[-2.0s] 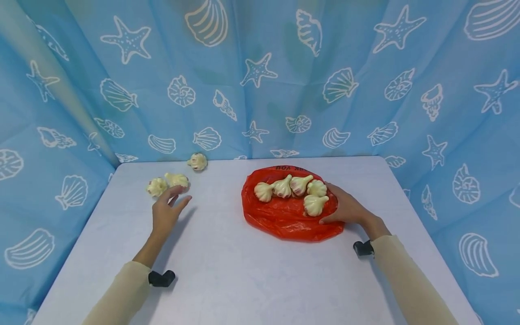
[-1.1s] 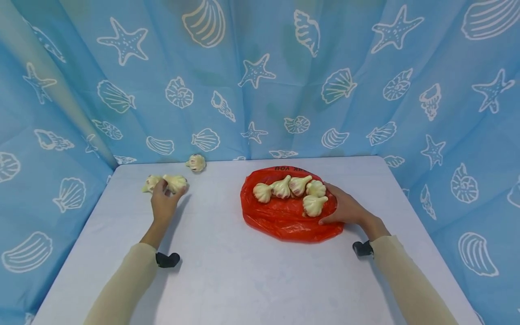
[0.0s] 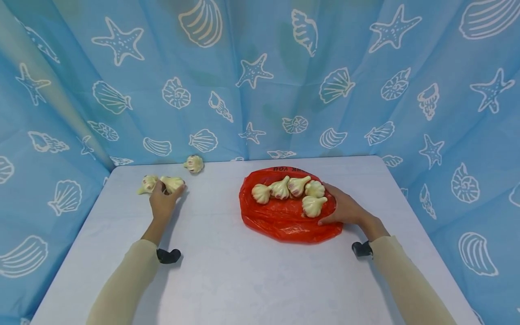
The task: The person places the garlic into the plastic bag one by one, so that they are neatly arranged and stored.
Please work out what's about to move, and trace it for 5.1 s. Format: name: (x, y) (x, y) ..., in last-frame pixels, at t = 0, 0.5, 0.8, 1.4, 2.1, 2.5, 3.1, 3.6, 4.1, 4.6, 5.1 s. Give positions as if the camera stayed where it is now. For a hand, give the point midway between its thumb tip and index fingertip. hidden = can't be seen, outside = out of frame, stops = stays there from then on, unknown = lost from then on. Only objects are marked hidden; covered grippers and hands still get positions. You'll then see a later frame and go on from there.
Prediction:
white garlic bulb: (173, 184) (183, 184) (193, 184) (214, 179) (252, 183) (274, 192) (286, 201) (292, 204) stops
left hand: (184, 182) (195, 183) (203, 182) (223, 178) (260, 181) (282, 192) (293, 201) (299, 204) stops

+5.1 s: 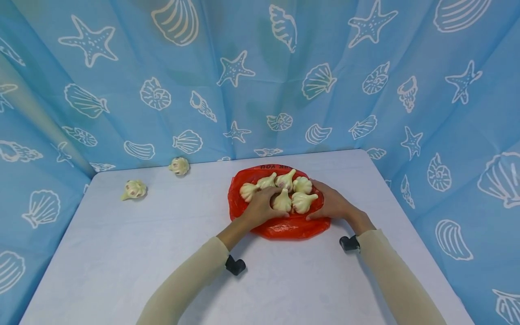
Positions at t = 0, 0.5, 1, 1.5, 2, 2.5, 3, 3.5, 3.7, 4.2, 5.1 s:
white garlic bulb: (135, 190) (135, 190) (135, 190) (135, 190) (135, 190) (135, 190) (135, 190) (135, 190) (135, 188) (137, 188) (157, 188)
left hand: (289, 199) (287, 196) (278, 194) (247, 179) (194, 182) (156, 193) (130, 192) (136, 190) (140, 187) (149, 185) (154, 183)

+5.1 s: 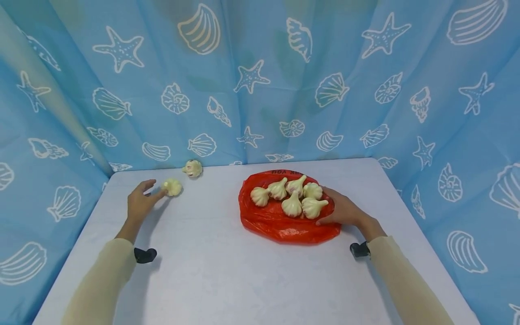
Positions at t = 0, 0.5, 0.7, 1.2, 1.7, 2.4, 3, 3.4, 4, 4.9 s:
white garlic bulb: (172, 188) (172, 187) (171, 186) (171, 186) (175, 183) (203, 177) (235, 179) (253, 190) (271, 204) (276, 207)
left hand: (169, 184) (179, 184) (180, 184) (181, 184) (186, 180) (213, 175) (244, 178) (261, 187) (279, 203) (283, 205)

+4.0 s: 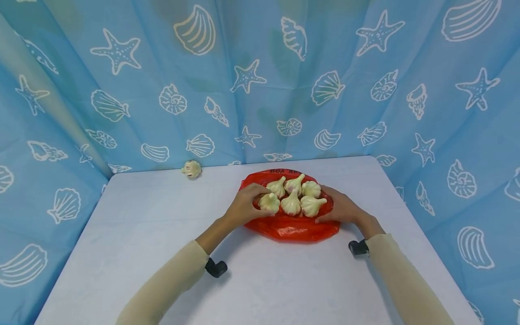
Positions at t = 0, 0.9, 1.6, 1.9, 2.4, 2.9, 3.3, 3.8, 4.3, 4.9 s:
left hand: (277, 202) (282, 204) (283, 204) (283, 204) (282, 202) (276, 199) (258, 190) (228, 181) (203, 175) (199, 167)

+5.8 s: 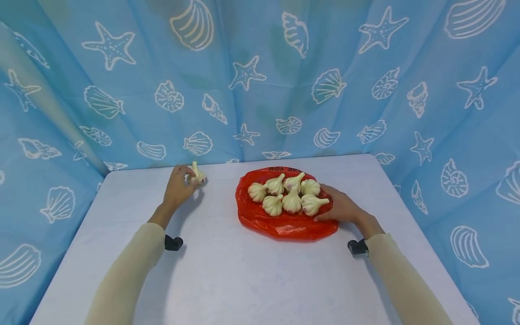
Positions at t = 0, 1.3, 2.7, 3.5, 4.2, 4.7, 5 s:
white garlic bulb: (197, 176) (199, 175) (250, 198) (251, 204) (254, 202) stops
left hand: (202, 177) (210, 170) (260, 197) stops

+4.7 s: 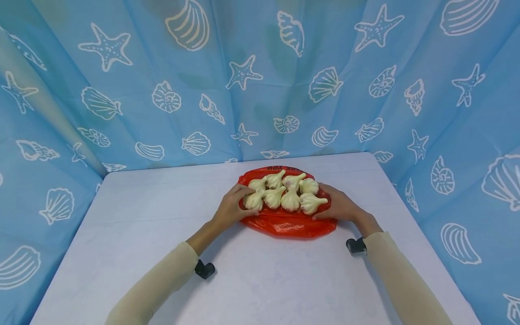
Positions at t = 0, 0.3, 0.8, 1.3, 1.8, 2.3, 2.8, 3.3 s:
left hand: (262, 201) (260, 199) (259, 197) (257, 197) (243, 184) (240, 192) (240, 191) (237, 182)
right hand: (314, 199) (314, 199) (314, 199) (313, 198) (321, 191) (336, 183) (347, 191) (352, 174)

